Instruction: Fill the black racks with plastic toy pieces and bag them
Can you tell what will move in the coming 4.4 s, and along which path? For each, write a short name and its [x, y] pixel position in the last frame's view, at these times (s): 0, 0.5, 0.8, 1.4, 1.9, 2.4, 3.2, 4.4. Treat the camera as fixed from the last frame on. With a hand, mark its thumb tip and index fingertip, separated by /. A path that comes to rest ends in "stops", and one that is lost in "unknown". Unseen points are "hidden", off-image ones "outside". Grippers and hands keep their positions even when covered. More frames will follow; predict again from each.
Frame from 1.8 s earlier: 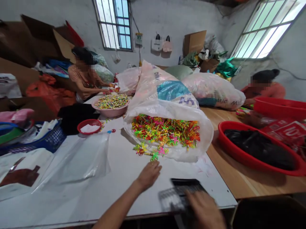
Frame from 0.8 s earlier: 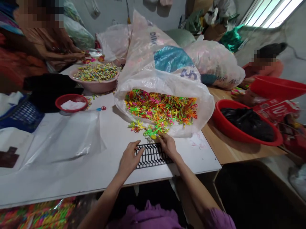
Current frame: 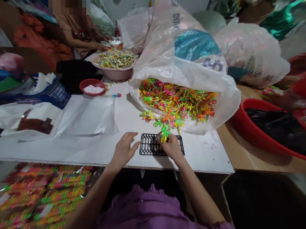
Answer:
black plastic rack: [161, 145] [161, 145] [162, 143] [162, 143] [161, 144] [160, 149] [155, 154] [155, 135]
green and yellow toy bicycle: [165, 132] [144, 135] [144, 133] [147, 133] [143, 131] [132, 130] stops
yellow toy bicycle with red wheel: [149, 117] [149, 117] [149, 117] [149, 117] [149, 117] [149, 117] [138, 126] [138, 141]
yellow toy bicycle with lime wheels: hidden hidden hidden hidden hidden [145, 115] [133, 123] [135, 122]
left hand: [143, 144]/[141, 135] [145, 154]/[146, 148] [145, 154]/[145, 148] [145, 154]/[146, 148] [146, 155]/[147, 148] [142, 158]/[143, 153] [135, 164]/[137, 158] [134, 147]/[138, 140]
right hand: [156, 137]/[156, 136] [145, 137]/[144, 137] [145, 137]/[143, 136] [146, 138]/[145, 137] [145, 136]/[144, 136] [146, 131]/[144, 131] [144, 127]/[145, 127] [139, 144]/[137, 142]

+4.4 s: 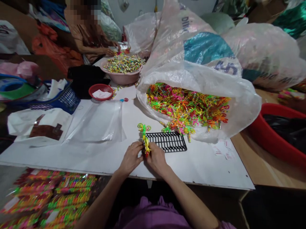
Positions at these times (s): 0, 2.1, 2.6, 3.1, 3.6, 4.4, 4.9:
black plastic rack: [165, 142] hidden [157, 148] [163, 151] [164, 153] [170, 152] [172, 153]
yellow toy bicycle with red wheel: [147, 148] hidden [140, 156] [140, 155] [148, 171] stops
orange and pink toy bicycle: hidden hidden [163, 141] [159, 141] [164, 136] [152, 141] [153, 142]

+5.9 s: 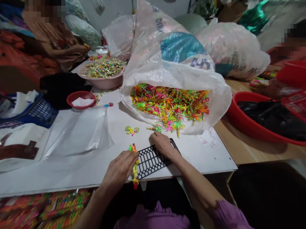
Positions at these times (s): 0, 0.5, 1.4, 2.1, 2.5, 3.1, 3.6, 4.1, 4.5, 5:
black plastic rack: [156, 158] [155, 157] [157, 147] [155, 145] [157, 152] stops
orange and pink toy bicycle: [134, 149] [134, 145] [137, 136] stops
green toy bicycle: [157, 128] [147, 132] [146, 140] [141, 158] [139, 160] [141, 153] hidden hidden hidden hidden
yellow and green toy bicycle: hidden hidden hidden hidden hidden [174, 131] [154, 135] [153, 139] [150, 139] [150, 137]
left hand: [137, 159]/[140, 155] [136, 154]/[139, 151] [145, 149]/[140, 148] [142, 163]/[142, 156] [140, 170]/[143, 165] [141, 164]/[142, 160] [150, 149]/[145, 142] [151, 148]/[149, 147] [150, 144]/[147, 143] [145, 145]/[139, 142]
right hand: [154, 137]/[151, 137] [150, 140]/[147, 140] [146, 148]/[146, 146] [143, 160]/[141, 158] [153, 157]/[152, 155] [173, 136]/[176, 137] [154, 143]/[157, 143] [153, 147]/[153, 146] [150, 149]/[151, 147] [150, 145]/[151, 145]

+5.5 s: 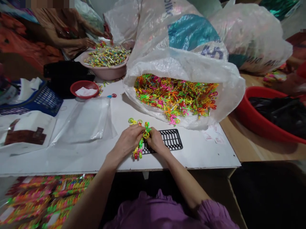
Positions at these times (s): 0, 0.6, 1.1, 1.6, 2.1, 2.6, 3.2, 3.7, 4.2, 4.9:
orange toy bicycle with green wheel: hidden hidden hidden hidden hidden hidden hidden hidden [175, 102] [157, 140]
left hand: [144, 133]/[148, 131] [147, 134]/[148, 132] [144, 136]/[148, 133] [141, 134]/[143, 128] [145, 137]/[147, 134] [144, 137]/[148, 134] [144, 135]/[147, 131] [146, 140]/[148, 137] [142, 142]/[143, 137] [137, 138]/[138, 134]
right hand: [148, 135]/[146, 134] [146, 137]/[145, 135] [145, 136]/[145, 136] [145, 137]/[146, 136] [145, 138]/[146, 137] [145, 138]/[145, 138] [146, 137]/[146, 139] [151, 137]/[149, 135] [177, 106]/[175, 107] [149, 147]/[149, 145]

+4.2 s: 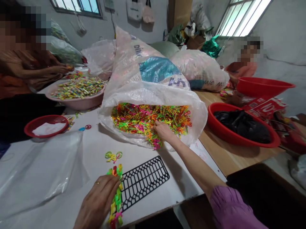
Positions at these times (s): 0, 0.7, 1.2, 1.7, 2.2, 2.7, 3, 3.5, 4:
black plastic rack: [143, 181] [138, 183] [138, 181] [138, 182] [141, 179] [141, 182] [139, 188] [142, 185] [141, 185]
orange toy bicycle with green wheel: [154, 126] [139, 176] [123, 197] [116, 199] [118, 193] [118, 195] [115, 204] hidden hidden
yellow and pink toy bicycle: hidden hidden hidden hidden hidden [153, 130] [147, 144] [133, 154] [132, 165]
left hand: [118, 186]/[121, 178] [112, 182]/[114, 176] [112, 180]/[116, 174] [112, 194]/[114, 182] [115, 211]/[122, 202] [110, 215]/[121, 203] [111, 216]/[118, 201] [118, 182]/[120, 176] [118, 180]/[122, 175]
right hand: [156, 130]/[155, 131] [129, 188]/[130, 186] [125, 202]/[122, 201] [123, 201]/[120, 197] [132, 187]/[129, 186] [155, 132]/[153, 133] [151, 145]/[148, 143] [136, 158]/[138, 156] [130, 173]/[129, 173]

